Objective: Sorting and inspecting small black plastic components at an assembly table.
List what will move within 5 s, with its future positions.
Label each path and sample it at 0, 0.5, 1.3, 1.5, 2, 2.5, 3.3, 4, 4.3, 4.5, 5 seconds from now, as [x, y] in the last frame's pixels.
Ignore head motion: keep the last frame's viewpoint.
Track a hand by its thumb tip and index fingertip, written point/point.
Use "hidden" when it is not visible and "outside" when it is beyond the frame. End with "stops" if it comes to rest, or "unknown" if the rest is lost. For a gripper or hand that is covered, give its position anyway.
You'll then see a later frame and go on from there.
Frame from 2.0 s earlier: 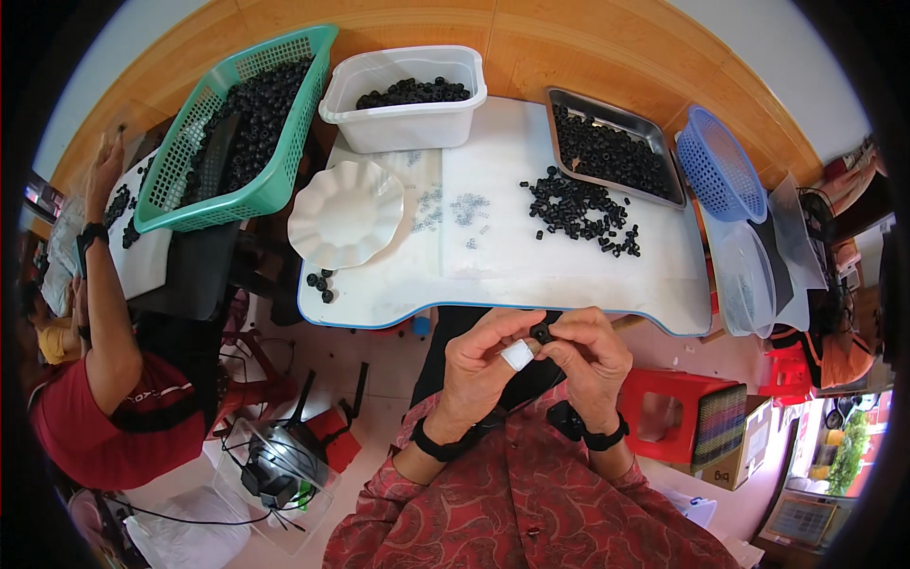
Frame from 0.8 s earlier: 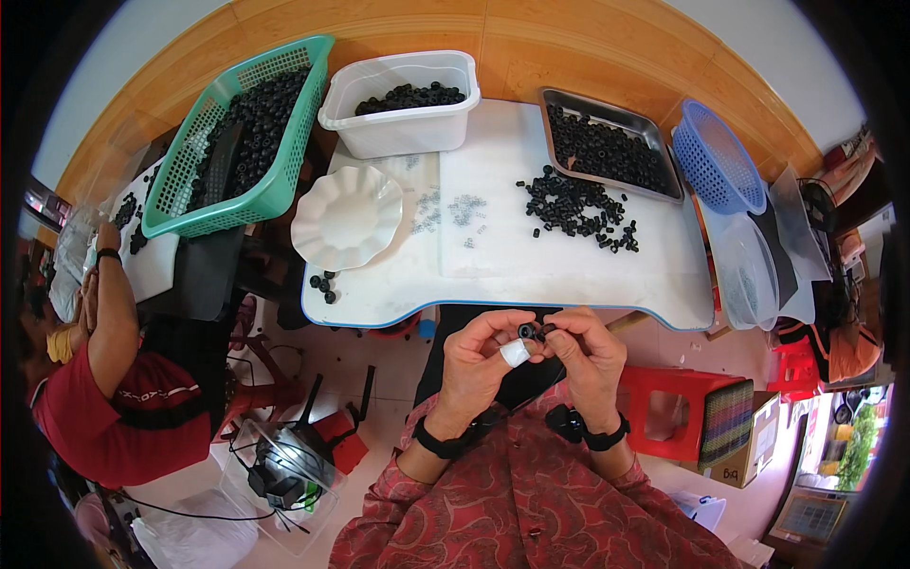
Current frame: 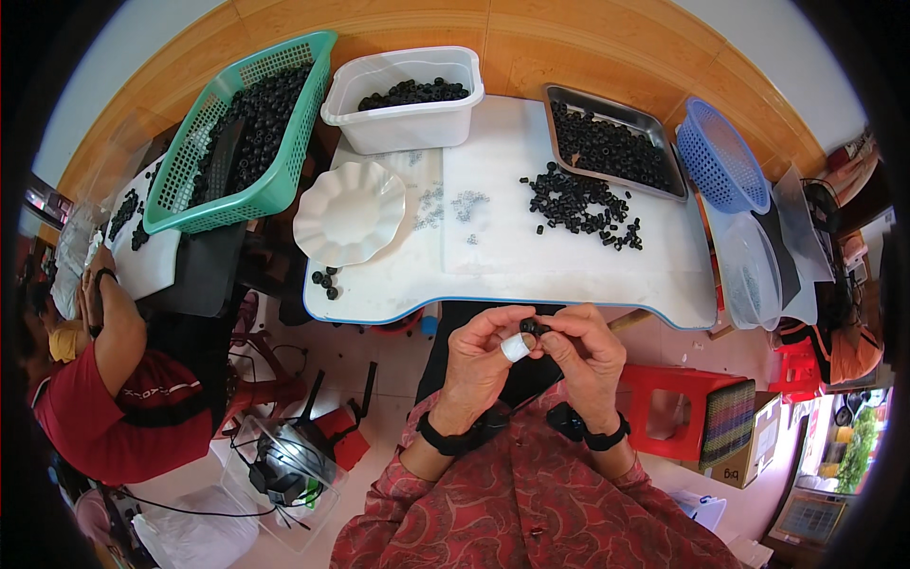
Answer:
black plastic wheel-shaped part: [529, 326] [530, 326] [521, 324] [523, 325] [517, 317] [517, 317] [493, 312] [471, 305] stops
small black cylindrical insert: [543, 329] [543, 328] [534, 317] [535, 317] [535, 314] [539, 305] [524, 283] [500, 238] [517, 234] hidden hidden
left hand: [527, 339]/[528, 308] [532, 341]/[529, 310] [515, 331]/[526, 308] [516, 332]/[526, 309] [517, 330]/[517, 307] [518, 331]/[516, 307] [497, 321]/[496, 300] [471, 314]/[469, 295] [474, 315]/[473, 294] stops
right hand: [548, 337]/[547, 320] [548, 336]/[547, 319] [541, 321]/[534, 311] [539, 321]/[534, 310] [546, 312]/[544, 301] [543, 316]/[544, 302] [527, 297]/[529, 287] [507, 250]/[508, 242] [524, 240]/[525, 230] [510, 227]/[508, 217] [501, 217]/[502, 214]

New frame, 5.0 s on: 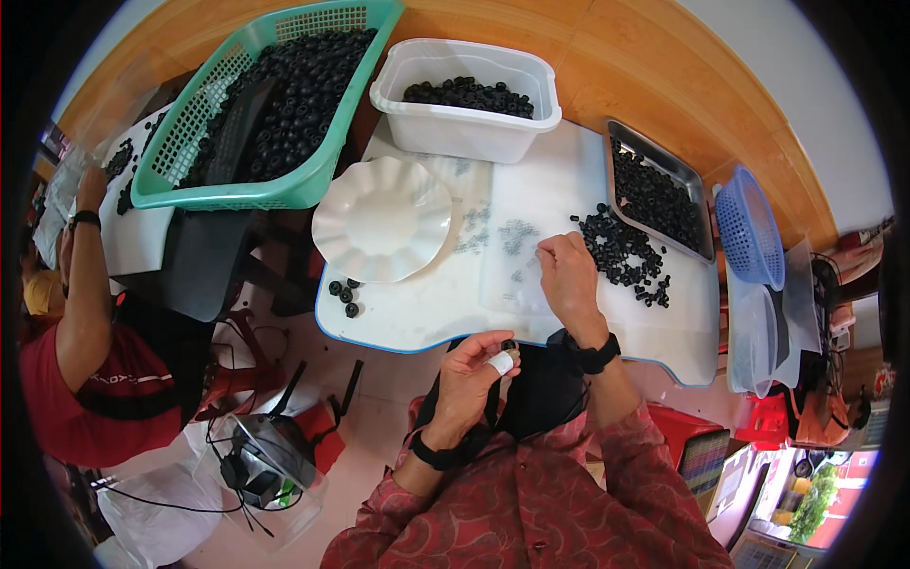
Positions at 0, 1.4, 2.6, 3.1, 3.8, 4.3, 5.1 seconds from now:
small black cylindrical insert: hidden [583, 275] [583, 275] [583, 274] [548, 337] [541, 341] [541, 342]
left hand: [508, 355]/[509, 334] [520, 368]/[524, 346] [513, 358]/[517, 336] [514, 357]/[517, 335] [524, 350]/[524, 326] stops
right hand: [543, 253]/[545, 249] [535, 362]/[539, 357] [576, 302]/[579, 300] [583, 282]/[589, 278] [551, 342]/[550, 334] stops

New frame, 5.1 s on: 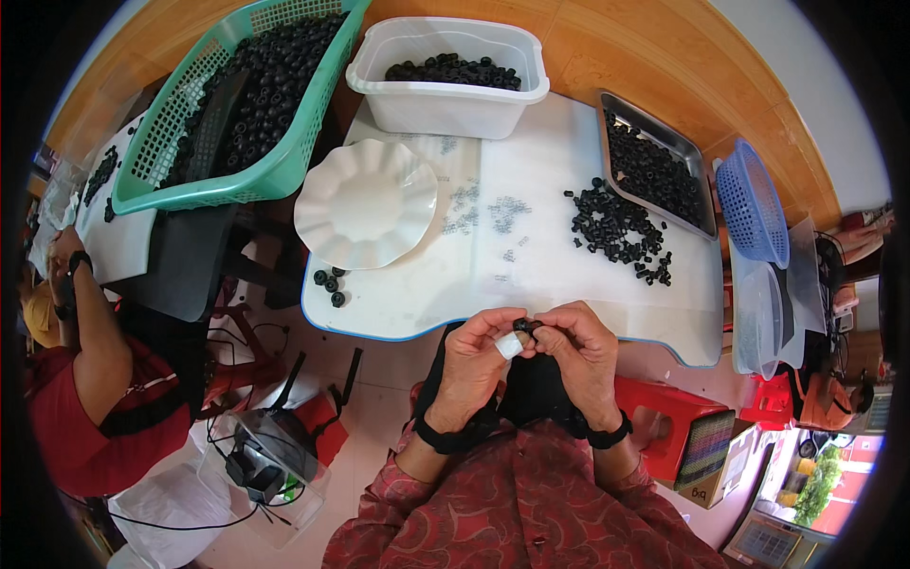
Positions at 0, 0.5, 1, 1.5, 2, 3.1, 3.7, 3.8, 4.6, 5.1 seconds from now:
black plastic wheel-shaped part: [520, 326] [521, 326] [521, 327] [522, 334] [523, 347] [537, 357] [534, 359] [535, 358] [545, 358] [543, 358]
small black cylindrical insert: [535, 326] [535, 325] [533, 325] [532, 333] [532, 346] hidden hidden hidden hidden hidden
left hand: [520, 338]/[522, 311] [520, 336]/[522, 312] [521, 339]/[523, 314] [521, 343]/[523, 318] [521, 356]/[519, 334] [527, 361]/[531, 332] [522, 357]/[524, 331] [522, 355]/[525, 335] [546, 391]/[549, 326] [549, 390]/[546, 330]
right hand: [544, 330]/[540, 319] [543, 330]/[539, 319] [541, 331]/[538, 321] [540, 337]/[542, 327] [541, 354]/[535, 342] [548, 366]/[545, 335] [535, 377]/[529, 345] [536, 376]/[532, 344] [541, 372]/[547, 345] [541, 371]/[546, 348]

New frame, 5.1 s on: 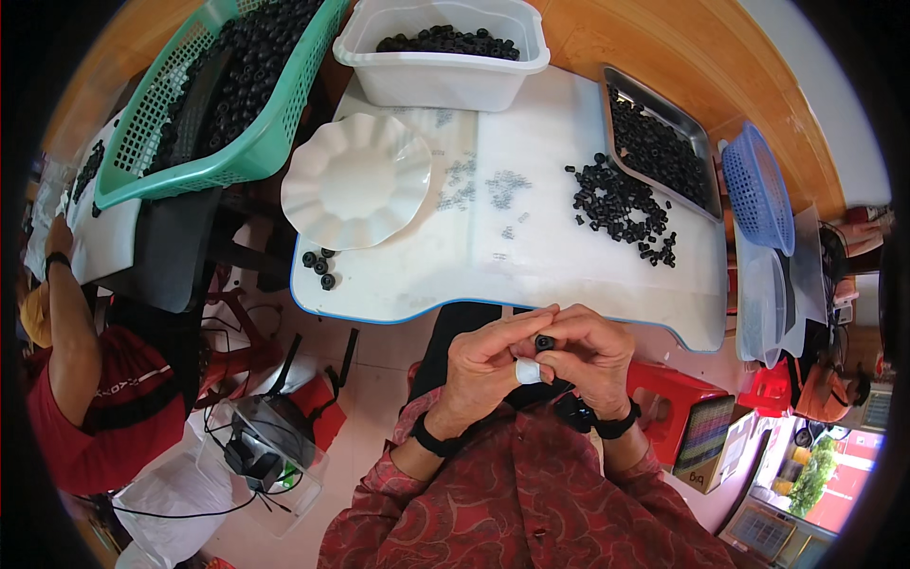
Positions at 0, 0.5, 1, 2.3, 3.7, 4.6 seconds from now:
black plastic wheel-shaped part: [545, 343] [554, 351] [556, 336] [523, 289] hidden hidden
left hand: [551, 376]/[548, 313] [556, 380]/[558, 322] [564, 367]/[560, 307] [509, 283]/[520, 272] [357, 279]/[359, 259] [311, 284]/[289, 245]
right hand: [542, 356]/[547, 333] [549, 362]/[557, 343] [558, 351]/[558, 324] [549, 337]/[550, 329] [478, 292]/[471, 275] [393, 210]/[385, 231]

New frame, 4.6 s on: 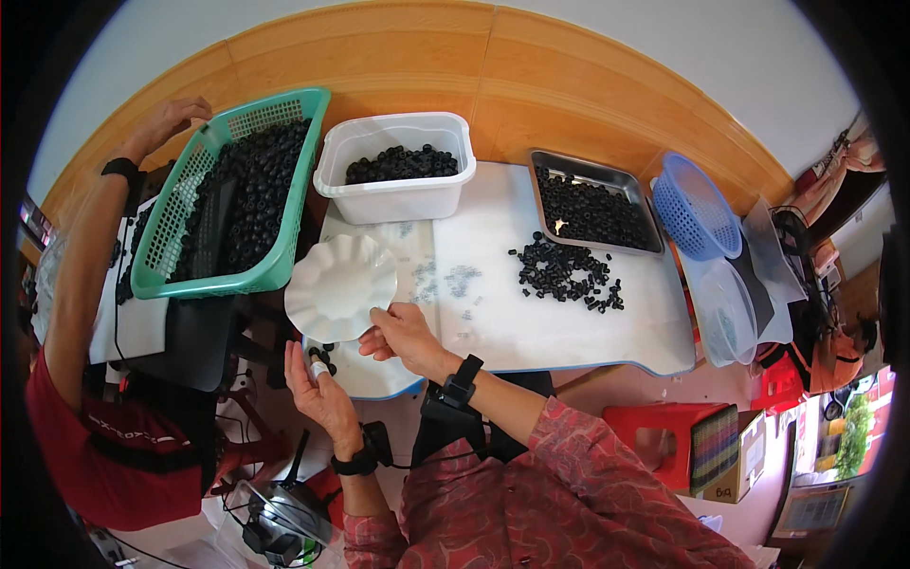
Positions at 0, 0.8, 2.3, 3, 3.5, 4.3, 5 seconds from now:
white scalloped plate: [341, 287] [639, 302] [648, 308] stops
left hand: [317, 373]/[296, 342] [351, 350]/[329, 326] [371, 240]/[370, 229] [378, 230]/[364, 216] [425, 235]/[428, 217] [426, 275]/[437, 254] [426, 279]/[437, 261]
right hand: [375, 309]/[371, 327] [656, 346]/[648, 350] [428, 199]/[429, 182] [429, 171]/[428, 166] [430, 174]/[428, 165] [424, 194]/[423, 189] [423, 194]/[420, 173]

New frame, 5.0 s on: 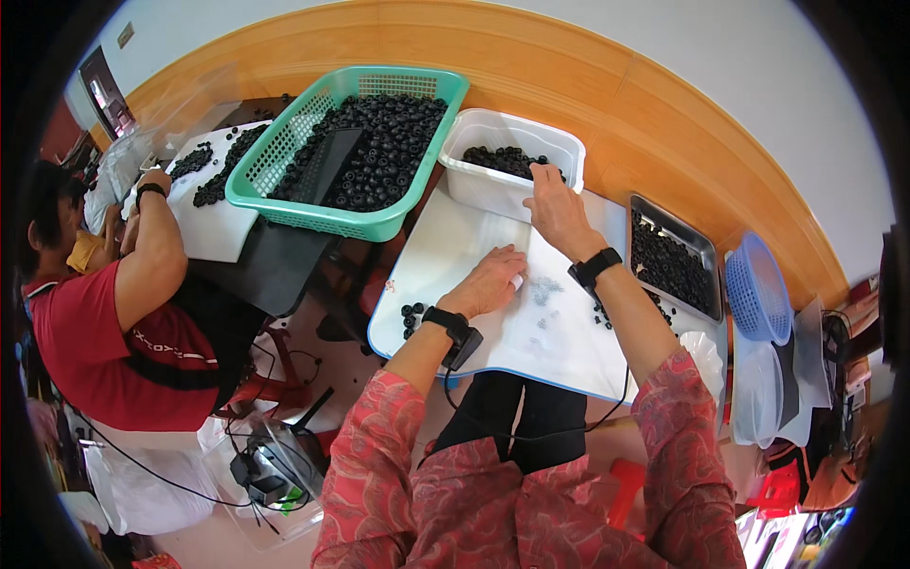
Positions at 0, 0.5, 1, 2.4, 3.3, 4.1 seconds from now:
bunch of tiny metal springs: hidden [514, 287] [503, 290] [526, 303] [512, 295] [512, 295]
left hand: [513, 280]/[527, 267] [500, 289]/[510, 267] [477, 298]/[484, 282] [517, 307]/[523, 293] [463, 249]/[456, 225] [474, 273]/[489, 256]
right hand: [535, 203]/[538, 183] [556, 291]/[554, 270] [519, 284]/[501, 262] [537, 298]/[531, 295] [529, 253]/[511, 234] [517, 260]/[497, 236]

